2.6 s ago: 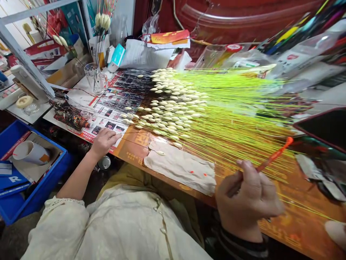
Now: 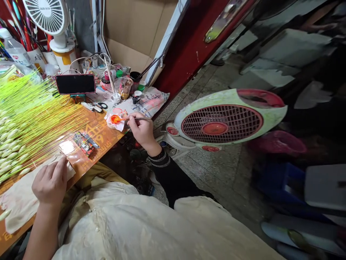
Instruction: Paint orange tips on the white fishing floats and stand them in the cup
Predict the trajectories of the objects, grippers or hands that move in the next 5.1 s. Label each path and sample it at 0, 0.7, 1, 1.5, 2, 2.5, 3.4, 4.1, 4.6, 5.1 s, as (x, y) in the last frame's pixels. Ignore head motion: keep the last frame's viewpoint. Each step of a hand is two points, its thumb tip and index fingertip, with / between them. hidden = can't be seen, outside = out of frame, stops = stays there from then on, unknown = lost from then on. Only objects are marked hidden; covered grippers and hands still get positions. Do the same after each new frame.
orange-tipped paintbrush: (135, 119) (133, 120) (134, 122) (138, 120) (135, 140) (108, 158) (102, 156) (105, 153) (102, 162) (95, 166)
white fishing float with thin stem: (4, 214) (4, 215) (6, 214) (6, 213) (3, 217) (2, 218) (2, 218) (1, 218) (2, 219) (0, 221)
right hand: (131, 117)/(126, 120) (127, 118)/(124, 121) (132, 120)/(128, 123) (134, 116)/(128, 119) (135, 138)/(128, 136) (108, 161)/(103, 155) (103, 163)/(97, 157) (106, 158)/(100, 151) (105, 167)/(100, 161) (97, 171)/(91, 165)

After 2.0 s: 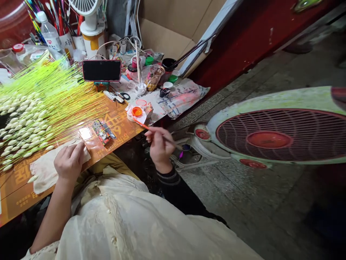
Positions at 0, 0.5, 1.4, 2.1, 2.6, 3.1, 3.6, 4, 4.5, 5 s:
orange-tipped paintbrush: (157, 134) (123, 148) (117, 146) (121, 143) (117, 150) (109, 153) (107, 153) (109, 152) (110, 156) (101, 158)
right hand: (157, 132)/(149, 129) (123, 151)/(119, 144) (117, 152)/(113, 145) (121, 148)/(116, 140) (119, 157)/(115, 149) (110, 159)/(106, 152) (109, 160)/(104, 152) (110, 160)/(105, 152) (110, 162)/(105, 155) (104, 165)/(97, 158)

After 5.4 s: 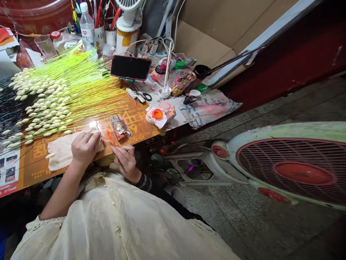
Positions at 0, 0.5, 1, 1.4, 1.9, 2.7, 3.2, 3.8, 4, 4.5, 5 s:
orange-tipped paintbrush: (115, 149) (117, 151) (108, 154) (107, 152) (109, 152) (102, 155) (102, 156) (95, 158) (95, 158) (95, 161) (90, 162)
white fishing float with thin stem: (50, 155) (50, 156) (48, 158) (48, 157) (48, 157) (48, 158) (48, 157) (49, 158) (49, 158) (49, 158) (46, 162)
left hand: (100, 137)/(101, 134) (97, 139)/(98, 136) (80, 147)/(83, 143) (79, 147)/(82, 143) (80, 147)/(81, 143) (80, 148)/(83, 143) (80, 148)/(83, 143) (80, 148)/(82, 144) (80, 148)/(82, 144) (76, 150)/(77, 146) (71, 153)/(73, 149)
right hand: (115, 156)/(113, 148) (117, 159)/(114, 149) (111, 163)/(104, 154) (109, 162)/(103, 153) (110, 161)/(106, 152) (105, 163)/(96, 156) (104, 165)/(96, 158) (98, 166)/(90, 160) (99, 167)/(91, 159) (98, 170)/(91, 163) (93, 170)/(84, 165)

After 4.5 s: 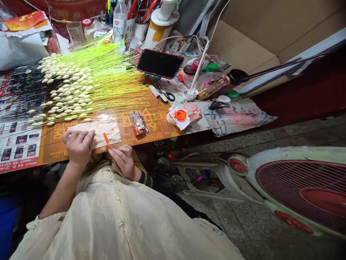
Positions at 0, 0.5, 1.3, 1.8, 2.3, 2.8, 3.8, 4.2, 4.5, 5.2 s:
orange-tipped paintbrush: (111, 149) (106, 150) (107, 150) (99, 152) (98, 152) (97, 154) (94, 153) (95, 154) (92, 156) (87, 155)
white fishing float with thin stem: (69, 139) (65, 142) (65, 142) (63, 144) (63, 143) (61, 145) stops
left hand: (94, 136)/(96, 132) (89, 138)/(91, 135) (88, 138)/(90, 134) (83, 140)/(85, 135) (83, 140)/(85, 136) (79, 142)/(81, 136) (78, 143)/(81, 136) (77, 143)/(79, 135) (75, 145)/(75, 136) (75, 145)/(75, 137)
right hand: (112, 159)/(108, 150) (107, 159)/(100, 152) (109, 158)/(102, 150) (102, 160)/(94, 154) (101, 159)/(94, 152) (99, 162)/(92, 156) (96, 161)/(88, 154) (97, 162)/(89, 156) (94, 163)/(85, 158) (92, 163)/(82, 156)

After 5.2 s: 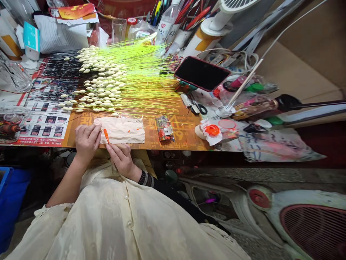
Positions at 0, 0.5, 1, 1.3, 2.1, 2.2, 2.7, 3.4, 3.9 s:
orange-tipped paintbrush: (110, 146) (110, 145) (110, 146) (110, 146) (113, 150) (114, 149) (119, 160) (119, 161) (116, 155)
white fishing float with thin stem: (85, 131) (85, 130) (85, 131) (85, 130) (89, 132) (92, 131) (8, 137) hidden hidden
left hand: (100, 133)/(102, 125) (100, 133)/(102, 125) (100, 133)/(102, 125) (100, 133)/(102, 125) (100, 134)/(102, 126) (102, 133)/(104, 125) (7, 144)/(0, 133) unknown
right hand: (112, 154)/(106, 146) (111, 155)/(105, 146) (111, 154)/(106, 146) (112, 155)/(106, 145) (115, 157)/(110, 149) (116, 158)/(112, 150) (119, 164)/(115, 159) (117, 163)/(112, 159) (117, 162)/(111, 156)

